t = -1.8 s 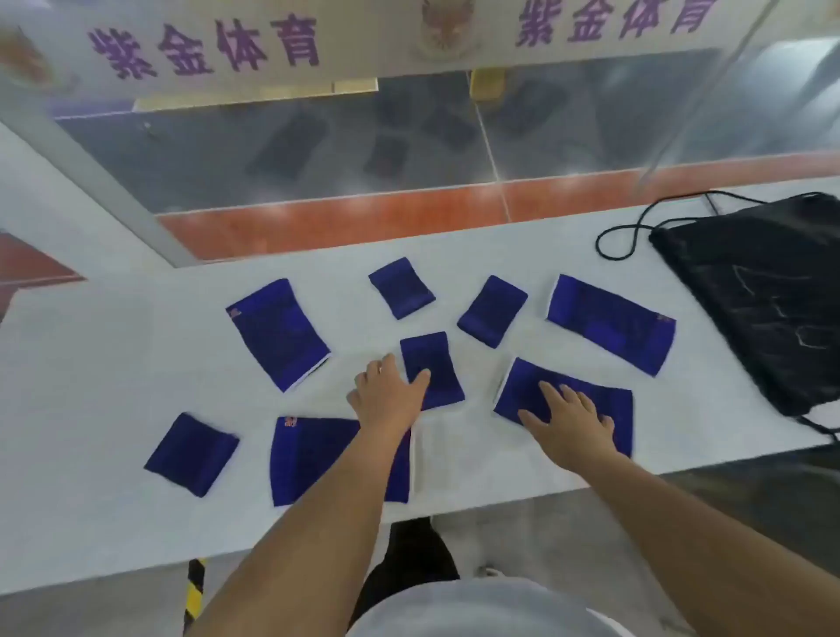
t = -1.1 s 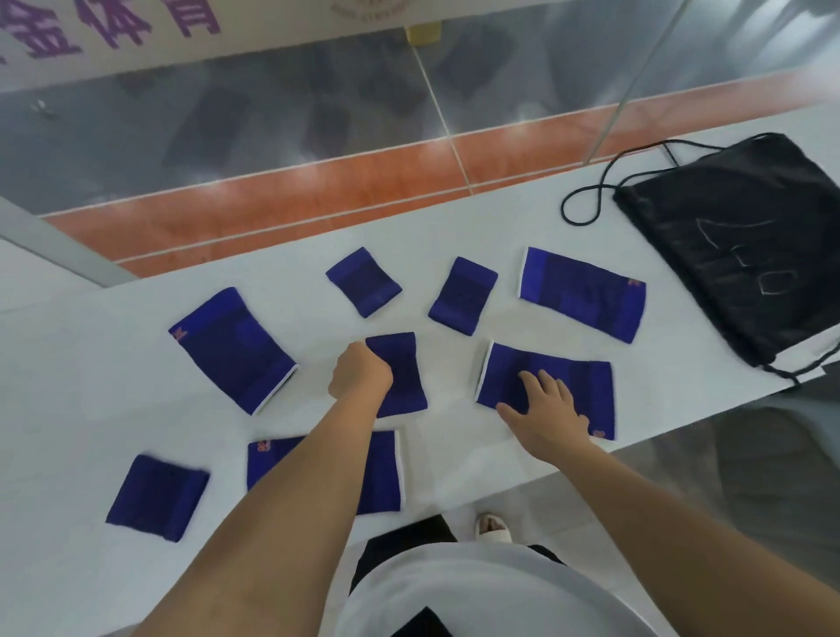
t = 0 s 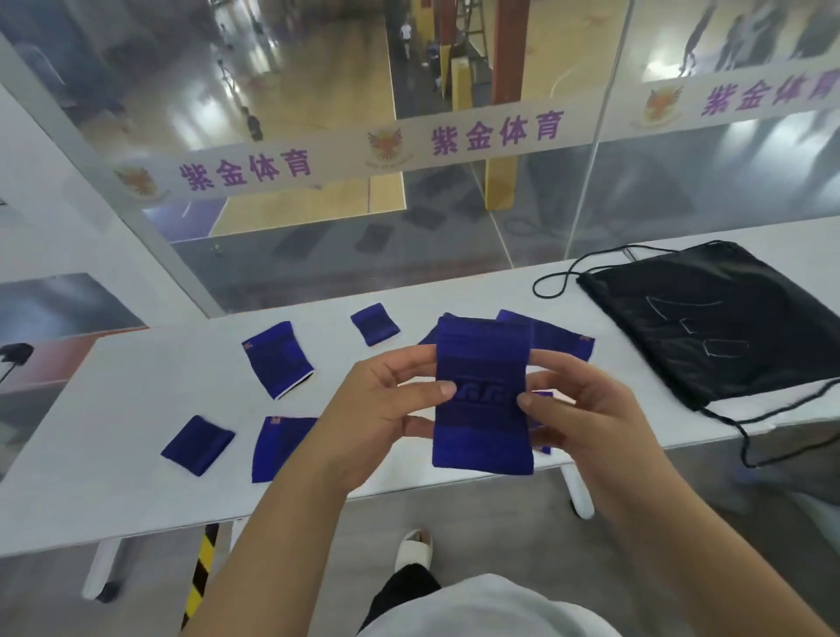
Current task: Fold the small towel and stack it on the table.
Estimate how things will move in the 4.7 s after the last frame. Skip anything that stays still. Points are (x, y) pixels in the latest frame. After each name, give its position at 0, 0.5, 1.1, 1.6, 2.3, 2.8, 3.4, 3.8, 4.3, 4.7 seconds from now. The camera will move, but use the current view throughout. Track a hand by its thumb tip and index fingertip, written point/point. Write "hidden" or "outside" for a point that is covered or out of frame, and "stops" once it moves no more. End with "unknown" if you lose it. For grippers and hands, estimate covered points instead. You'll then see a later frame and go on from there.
small dark blue towel: (483, 394) (520, 424) (485, 488) (451, 497) (413, 444) stops
small dark blue towel: (437, 330) (437, 330) (437, 330) (437, 330) (437, 330) (437, 330) (437, 330) (445, 335) (436, 316) (460, 351)
left hand: (449, 388)/(464, 352) (438, 385)/(475, 399) (471, 465)/(465, 428) (431, 472)/(435, 457) (405, 453)/(409, 431) (412, 457)/(409, 420) (428, 344)/(418, 328) (440, 341)/(427, 322) (428, 315)/(436, 305) (442, 353)/(457, 336)
right hand: (527, 401)/(512, 361) (575, 408)/(569, 402) (501, 475)/(493, 416) (462, 485)/(460, 455) (428, 448)/(420, 434) (435, 460)/(428, 437) (474, 433)/(496, 410) (489, 481)/(519, 462) (478, 363)/(490, 361) (487, 354)/(474, 333)

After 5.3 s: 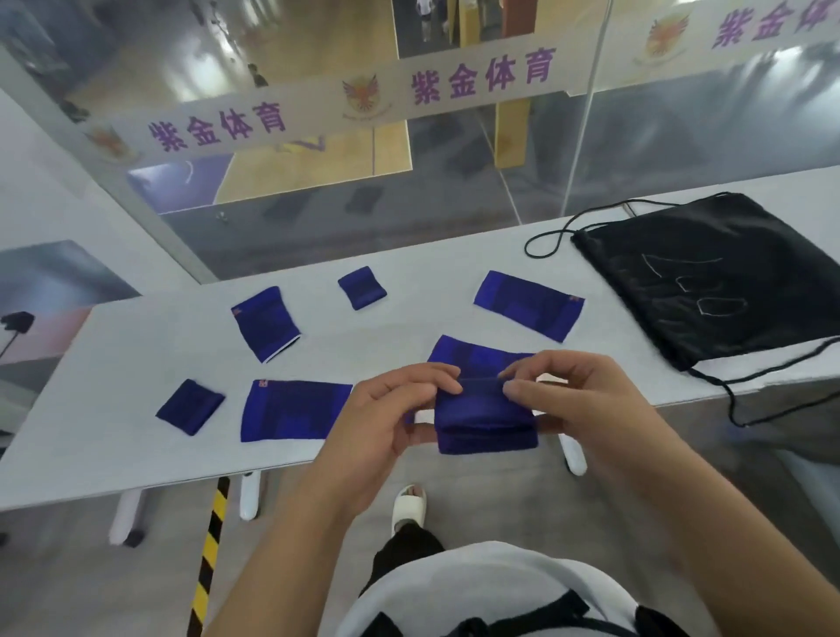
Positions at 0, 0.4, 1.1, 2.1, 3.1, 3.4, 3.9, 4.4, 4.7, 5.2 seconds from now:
small dark blue towel: (484, 415) (508, 476) (460, 497) (392, 403) (398, 408) stops
left hand: (435, 387)/(460, 396) (489, 457)/(492, 430) (441, 484)/(446, 472) (377, 398)/(375, 381) (396, 422)/(397, 375) (399, 424)/(399, 377) (416, 432)/(392, 383) (355, 425)/(329, 384) (249, 483)/(212, 458) (188, 417)/(167, 407)
right hand: (508, 391)/(514, 401) (521, 455)/(513, 408) (467, 473)/(458, 446) (405, 397)/(406, 393) (408, 420)/(410, 403) (409, 426)/(403, 406) (417, 452)/(409, 403) (389, 419)/(388, 387) (349, 431)/(349, 400) (284, 429)/(302, 402)

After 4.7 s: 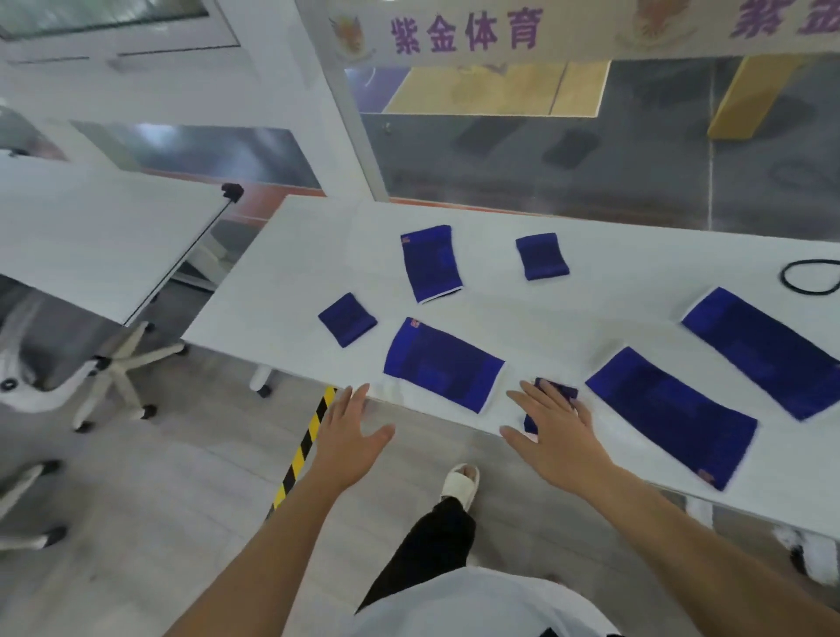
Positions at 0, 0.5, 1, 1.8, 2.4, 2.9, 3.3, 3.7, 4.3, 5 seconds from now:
small dark blue towel: (348, 319) (348, 319) (354, 324) (489, 325) (652, 389) (621, 373) (588, 371) (545, 429) (552, 403) (554, 405)
left hand: (390, 424)/(363, 384) (346, 332)/(330, 315) (341, 315)/(346, 308) (475, 317)/(484, 296) (620, 382)/(649, 351) (606, 363)/(614, 337) (567, 365)/(585, 341) (531, 434)/(546, 401) (543, 411)/(552, 380) (545, 414)/(553, 375)
right hand: (504, 422)/(508, 386) (433, 386)/(453, 363) (417, 382)/(446, 366) (511, 333)/(515, 317) (660, 372)/(656, 350) (645, 375)/(641, 360) (606, 374)/(626, 367) (560, 440)/(553, 423) (565, 409)/(561, 395) (559, 408)/(561, 404)

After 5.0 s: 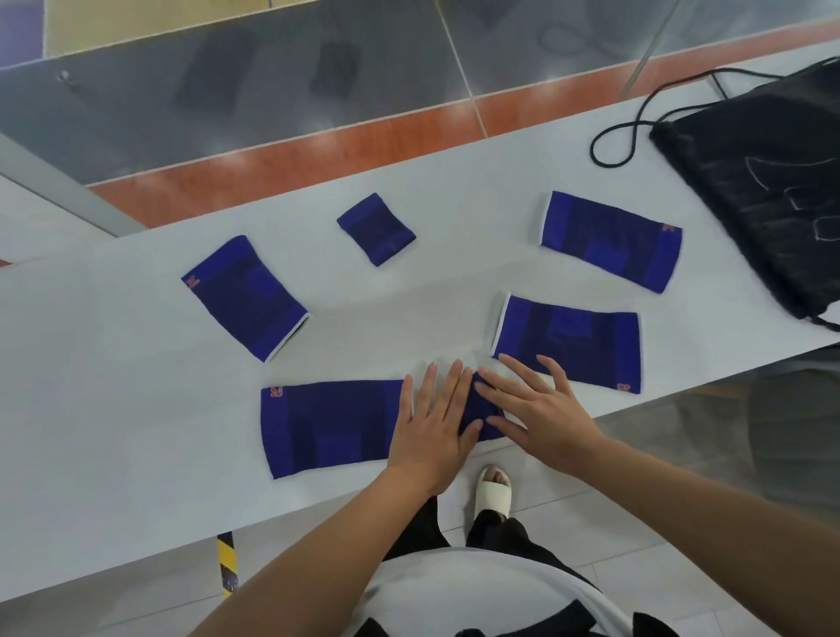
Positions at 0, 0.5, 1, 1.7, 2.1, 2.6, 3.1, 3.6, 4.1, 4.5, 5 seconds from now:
small dark blue towel: (377, 229) (377, 229) (382, 233) (577, 332) (663, 443) (748, 547) (595, 517) (495, 437) (478, 411) (479, 409) (488, 403)
left hand: (478, 420)/(462, 370) (375, 252)/(353, 227) (366, 225)/(355, 212) (530, 323)/(525, 293) (629, 443)/(626, 418) (719, 552)/(742, 521) (565, 525)/(567, 491) (482, 432)/(462, 399) (463, 395)/(453, 376) (465, 389)/(444, 350) (481, 414)/(461, 370)
right hand: (492, 413)/(483, 394) (497, 357)/(513, 326) (508, 366)/(529, 347) (651, 356)/(613, 331) (687, 454)/(679, 426) (745, 515)/(730, 495) (618, 515)/(620, 489) (509, 442)/(514, 437) (492, 402)/(495, 399) (497, 396)/(489, 356) (499, 427)/(482, 400)

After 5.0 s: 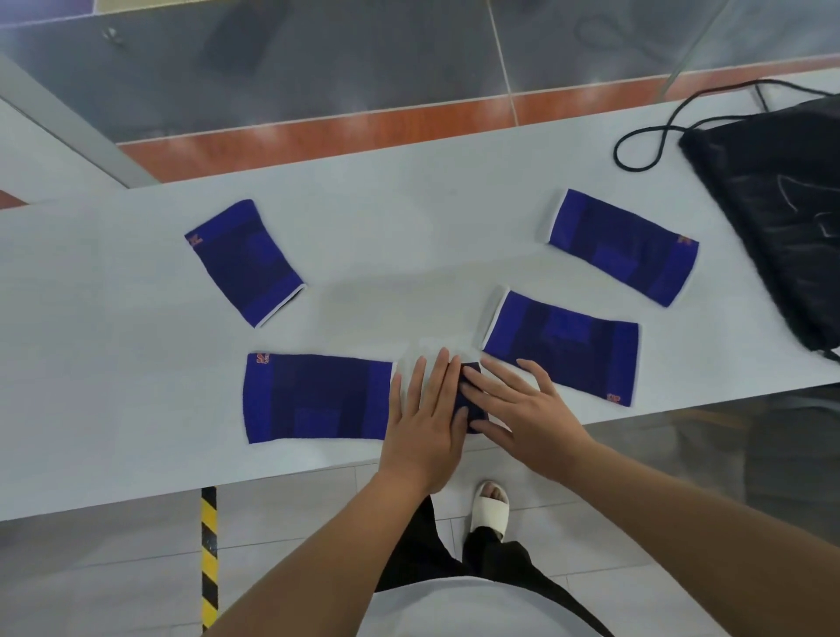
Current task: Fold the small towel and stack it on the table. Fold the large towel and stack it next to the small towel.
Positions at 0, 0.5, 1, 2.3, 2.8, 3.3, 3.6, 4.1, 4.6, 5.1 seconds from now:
large blue towel with white edge: (319, 397) (319, 397) (319, 397) (269, 389) (273, 379) (269, 404) (295, 395) (294, 396) (309, 392) (309, 394)
left hand: (461, 405)/(448, 359) (467, 399)/(452, 346) (307, 448)/(263, 402) (209, 350)/(226, 329) (205, 354)/(221, 327) (236, 392)/(243, 368) (285, 433)/(285, 418) (298, 437)/(306, 425) (310, 413)/(303, 357) (307, 414)/(302, 356)
right hand: (478, 421)/(465, 392) (478, 421)/(459, 377) (411, 459)/(394, 412) (268, 434)/(275, 383) (253, 447)/(267, 393) (283, 439)/(311, 396) (309, 468)/(333, 415) (330, 461)/(338, 414) (324, 454)/(332, 414) (325, 449)/(324, 399)

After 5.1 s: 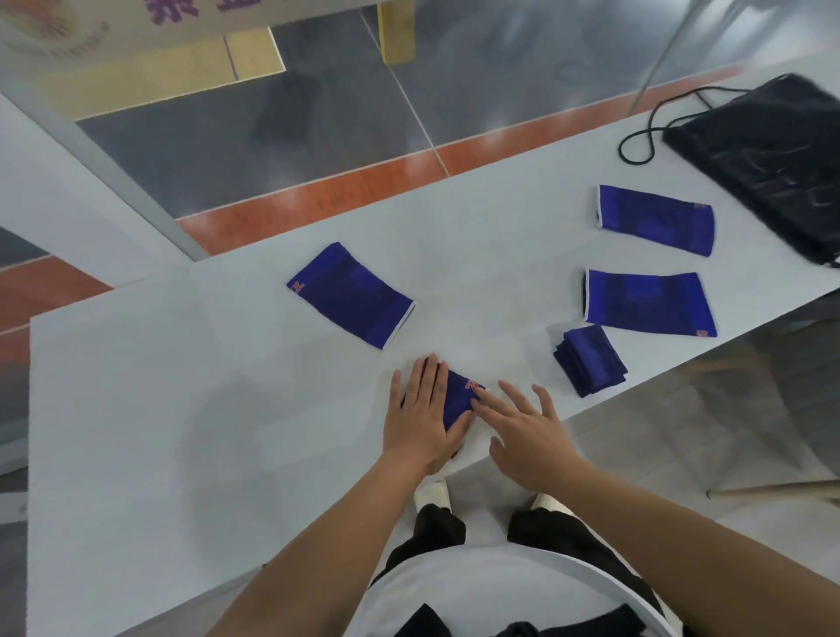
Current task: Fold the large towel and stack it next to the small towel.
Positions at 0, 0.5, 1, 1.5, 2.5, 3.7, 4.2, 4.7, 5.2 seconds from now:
large blue towel with white edge: (450, 395) (464, 351) (473, 321) stops
large blue towel with white edge: (350, 294) (350, 294) (356, 321) (374, 415) (360, 404) (404, 400) (410, 393) (411, 410) (441, 390)
left hand: (465, 407)/(439, 360) (403, 386)/(387, 351) (398, 378)/(378, 344) (409, 420)/(386, 395) (309, 409)/(278, 378) (441, 404)/(416, 378) (424, 404)/(395, 372) (392, 393)/(370, 361) (424, 388)/(432, 368)
right hand: (492, 435)/(472, 393) (478, 398)/(484, 353) (477, 371)/(470, 336) (458, 434)/(436, 411) (393, 444)/(369, 415) (460, 433)/(434, 396) (457, 426)/(433, 391) (454, 427)/(433, 395) (468, 389)/(473, 339)

